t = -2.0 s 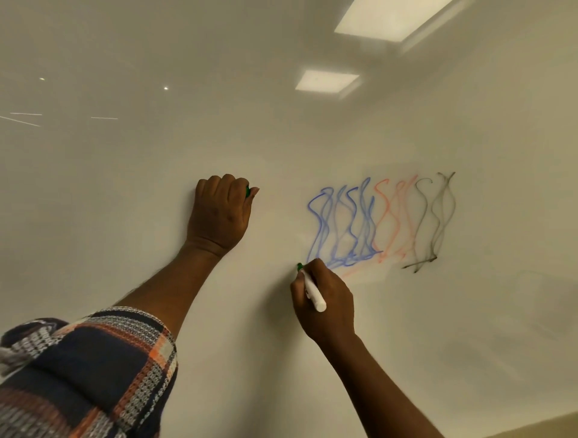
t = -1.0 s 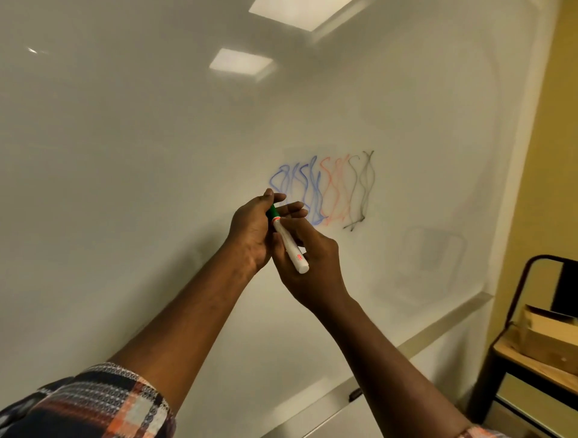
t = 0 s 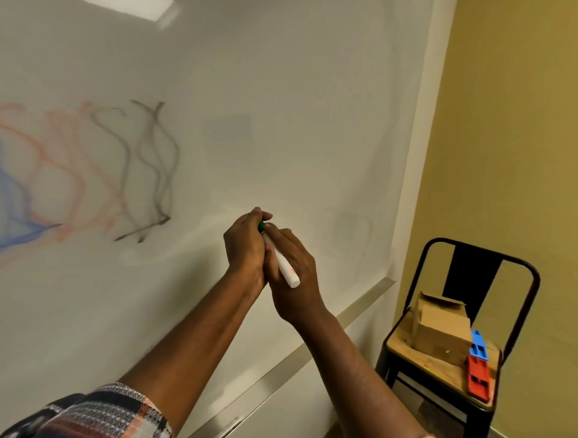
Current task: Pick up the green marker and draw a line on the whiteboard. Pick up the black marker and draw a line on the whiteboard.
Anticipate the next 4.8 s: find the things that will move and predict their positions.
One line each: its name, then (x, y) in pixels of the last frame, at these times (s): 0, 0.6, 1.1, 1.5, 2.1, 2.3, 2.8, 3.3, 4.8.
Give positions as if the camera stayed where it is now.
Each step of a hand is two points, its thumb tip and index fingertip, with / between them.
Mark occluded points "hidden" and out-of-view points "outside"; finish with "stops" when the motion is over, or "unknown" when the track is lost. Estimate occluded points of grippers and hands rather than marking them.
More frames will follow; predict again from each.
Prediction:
green marker: (281, 258) (349, 298) (375, 392) (377, 437) hidden hidden hidden hidden hidden
left hand: (260, 213)/(275, 219) (324, 291)/(330, 293) (337, 363)/(335, 387) (357, 404)/(353, 419) (333, 404)/(330, 417) (315, 406)/(312, 416) outside outside outside
right hand: (270, 244)/(267, 228) (341, 294)/(344, 298) (377, 399)/(378, 398) (386, 431)/(384, 426) (352, 416)/(352, 419) (326, 408)/(328, 407) (236, 429)/(220, 417) outside outside

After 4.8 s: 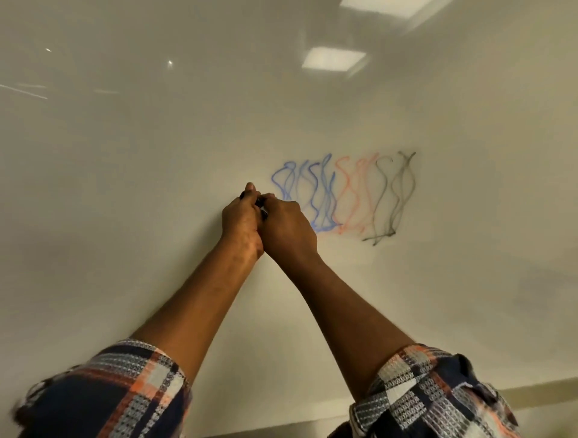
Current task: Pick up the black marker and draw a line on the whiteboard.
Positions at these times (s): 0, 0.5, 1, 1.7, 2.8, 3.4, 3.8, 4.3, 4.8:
black marker: (260, 206) (244, 184) (202, 186) (248, 213) (242, 216) (247, 259) (260, 217) (267, 211) (268, 268)
left hand: (255, 187)/(265, 196) (241, 169)/(250, 177) (206, 173)/(207, 181) (193, 155)/(191, 159) (197, 161)/(186, 168) stops
right hand: (258, 203)/(257, 203) (248, 185)/(245, 194) (199, 184)/(208, 196) (251, 203)/(242, 193) (233, 210)/(238, 208) (240, 249)/(250, 258) (248, 203)/(255, 214) (255, 204)/(258, 203) (261, 256)/(264, 261)

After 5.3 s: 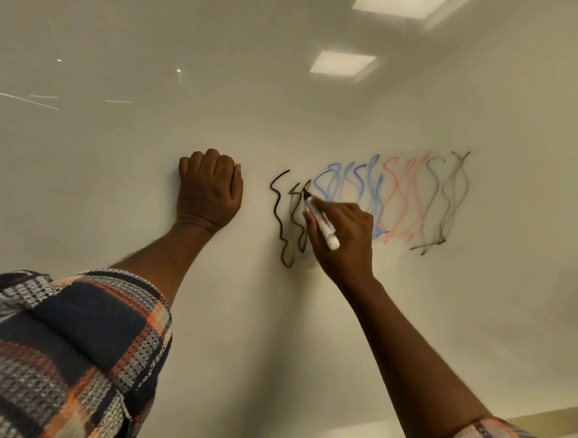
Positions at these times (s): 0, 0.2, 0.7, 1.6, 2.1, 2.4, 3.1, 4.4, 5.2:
black marker: (322, 222) (324, 268) (309, 291) (270, 281) (216, 286) (186, 320) (204, 343) (224, 362) (246, 384)
left hand: (228, 163)/(219, 173) (229, 164)/(220, 174) (228, 163)/(219, 174) (223, 157)/(220, 151) (203, 179)/(210, 197) (211, 228)/(215, 234) (232, 265)/(248, 274) (260, 287)/(270, 300) (260, 313)/(264, 324)
right hand: (313, 215)/(317, 205) (314, 255)/(316, 251) (301, 274)/(302, 268) (262, 275)/(276, 288) (215, 277)/(223, 265) (197, 313)/(208, 294) (197, 335)/(207, 318) (216, 350)/(224, 330) (245, 357)/(239, 339)

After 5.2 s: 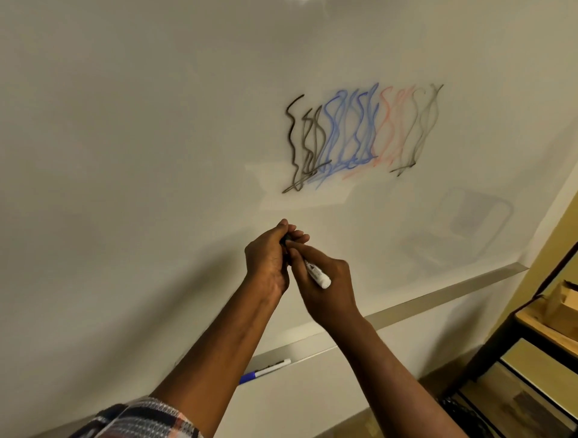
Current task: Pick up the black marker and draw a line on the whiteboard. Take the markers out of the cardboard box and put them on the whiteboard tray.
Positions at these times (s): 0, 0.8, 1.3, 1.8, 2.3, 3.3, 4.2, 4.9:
black marker: (310, 266) (267, 339) (268, 353) (265, 358) (280, 355) (306, 358) hidden hidden
cardboard box: (563, 310) (563, 310) (563, 310) (563, 310) (563, 310) (563, 310) (563, 310) outside
left hand: (288, 226)/(294, 233) (254, 343)/(255, 341) (247, 360)/(250, 362) (244, 372)/(245, 375) (268, 358)/(273, 361) (443, 322)/(441, 331) (554, 296)/(550, 291) outside
right hand: (294, 254)/(286, 242) (280, 337)/(288, 335) (285, 355)/(287, 351) (295, 363)/(294, 353) (313, 360)/(312, 356) (476, 345)/(478, 336) (576, 316)/outside outside

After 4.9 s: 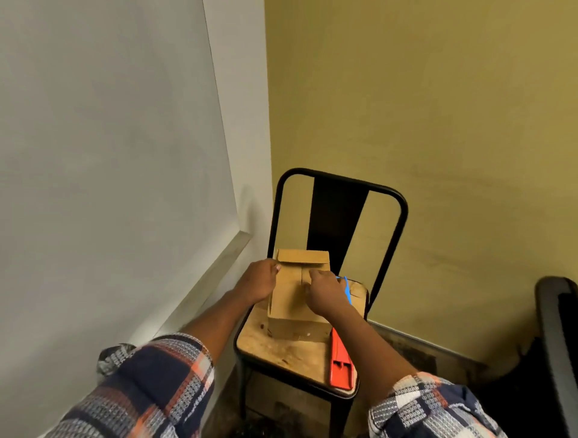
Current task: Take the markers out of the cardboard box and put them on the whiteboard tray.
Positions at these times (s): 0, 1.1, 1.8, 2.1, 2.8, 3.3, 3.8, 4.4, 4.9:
cardboard box: (300, 296) (300, 299) (298, 294) (296, 292) (293, 293) (299, 292) (300, 290) (301, 284) (298, 282)
left hand: (278, 265)/(278, 273) (301, 266)/(297, 254) (304, 283)/(293, 238) (301, 270)/(293, 238) (270, 254)/(277, 228) (267, 260)/(264, 237) (266, 268)/(271, 253) (269, 268)/(275, 267) (275, 270)/(279, 274)
right hand: (307, 288)/(309, 281) (290, 335)/(298, 328) (293, 330)/(301, 318) (293, 303)/(306, 293) (299, 301)/(308, 266) (340, 270)/(346, 262) (333, 280)/(328, 273) (277, 296)/(297, 290) (279, 284)/(289, 286)

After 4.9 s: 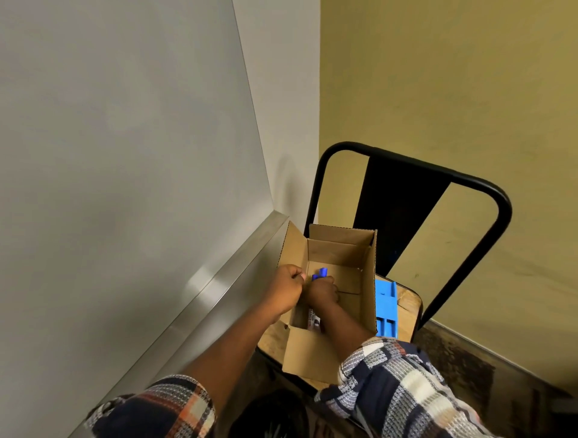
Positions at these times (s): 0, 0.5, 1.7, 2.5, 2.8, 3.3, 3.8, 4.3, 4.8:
cardboard box: (329, 294) (332, 314) (332, 314) hidden hidden hidden hidden hidden hidden
dark blue capped marker: (312, 307) (315, 282) outside hidden hidden hidden hidden hidden hidden
bunch of blue and black markers: (321, 294) (305, 280) outside outside outside hidden hidden hidden outside
left hand: (304, 273)/(308, 277) (294, 249)/(308, 250) outside outside unknown
right hand: (311, 280)/(323, 281) (291, 268)/(287, 268) outside outside outside outside outside outside outside

